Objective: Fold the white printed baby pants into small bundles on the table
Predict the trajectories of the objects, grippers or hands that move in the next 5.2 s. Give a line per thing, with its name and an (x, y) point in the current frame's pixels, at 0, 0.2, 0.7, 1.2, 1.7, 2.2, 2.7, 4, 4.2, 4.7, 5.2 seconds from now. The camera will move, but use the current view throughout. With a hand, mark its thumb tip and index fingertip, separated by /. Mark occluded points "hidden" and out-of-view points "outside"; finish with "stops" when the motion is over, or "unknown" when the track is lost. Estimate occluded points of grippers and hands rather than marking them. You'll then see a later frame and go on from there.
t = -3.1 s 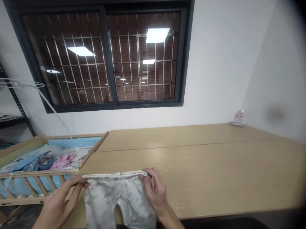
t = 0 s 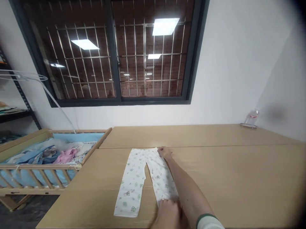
white printed baby pants: (145, 169) (145, 170) (136, 178) (133, 182) (133, 181) (133, 176) (133, 175) (133, 180) (134, 180) (132, 177) (134, 180)
left hand: (184, 213)/(183, 208) (177, 204)/(178, 210) (139, 196)/(136, 212) (121, 203)/(117, 219) (116, 209)/(114, 221) (139, 221)/(133, 208) (139, 225)/(136, 208) (137, 224)/(137, 206) (137, 224)/(137, 206) (135, 224)/(135, 207) (124, 225)/(127, 215)
right hand: (159, 150)/(159, 151) (158, 149)/(158, 150) (143, 143)/(143, 141) (133, 148)/(133, 145) (138, 145)/(136, 145) (118, 211)/(107, 199) (123, 205)/(114, 194) (133, 157)/(131, 151) (133, 156)/(131, 151) (133, 192)/(130, 194) (141, 227)/(135, 210)

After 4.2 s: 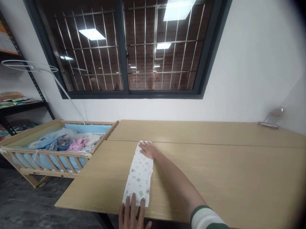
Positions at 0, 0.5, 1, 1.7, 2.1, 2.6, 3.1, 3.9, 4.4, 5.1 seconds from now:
white printed baby pants: (141, 173) (140, 170) (141, 173) (145, 183) (147, 168) (146, 162) stops
left hand: (144, 213)/(144, 197) (142, 213)/(142, 198) (132, 214)/(135, 204) outside/(140, 216) (136, 169)/(142, 165) (140, 147)/(140, 149) (144, 159)/(143, 156) (151, 189)/(149, 182) (151, 189)/(148, 177) (151, 188)/(148, 176)
right hand: (140, 150)/(138, 145) (141, 185)/(138, 186) (149, 218)/(143, 201) (159, 221)/(151, 216) (158, 169)/(153, 166) (151, 147)/(148, 148) (150, 150)/(147, 148) (134, 179)/(127, 172) (140, 164)/(135, 158) (142, 151)/(140, 144)

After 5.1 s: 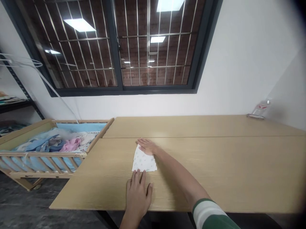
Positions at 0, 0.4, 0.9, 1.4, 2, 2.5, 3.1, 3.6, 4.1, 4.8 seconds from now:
left hand: (149, 182)/(146, 170) (148, 183)/(145, 170) (135, 171)/(139, 171) (134, 171)/(136, 174) (136, 154)/(138, 156) (136, 149)/(137, 150) (149, 156)/(147, 147) (147, 157)/(142, 147) (148, 157)/(142, 147) (141, 159)/(145, 153)
right hand: (139, 147)/(137, 141) (141, 144)/(140, 135) (152, 172)/(150, 165) (156, 171)/(153, 172) (156, 155)/(155, 159) (153, 147)/(151, 148) (141, 163)/(139, 150) (145, 158)/(144, 148) (150, 156)/(150, 147) (155, 159)/(149, 150)

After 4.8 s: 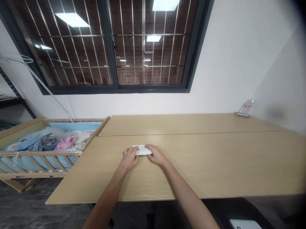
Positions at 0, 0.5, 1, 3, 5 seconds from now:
left hand: (137, 155)/(141, 149) (138, 150)/(136, 145) (140, 155)/(137, 153) (138, 153)/(135, 154) unknown
right hand: (150, 155)/(144, 147) (148, 140)/(151, 133) (144, 143)/(145, 139) (150, 137)/(148, 136) unknown

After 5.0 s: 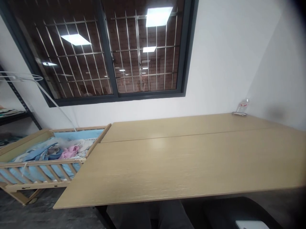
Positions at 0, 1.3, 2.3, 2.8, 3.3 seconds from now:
white printed baby pants: hidden (121, 183) (150, 163) (149, 157) (149, 154)

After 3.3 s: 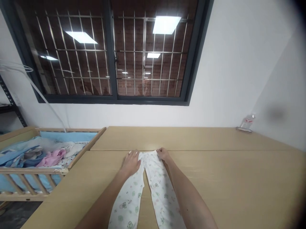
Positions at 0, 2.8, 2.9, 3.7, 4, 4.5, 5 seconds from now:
white printed baby pants: (144, 170) (129, 191) (129, 191) (128, 190) stops

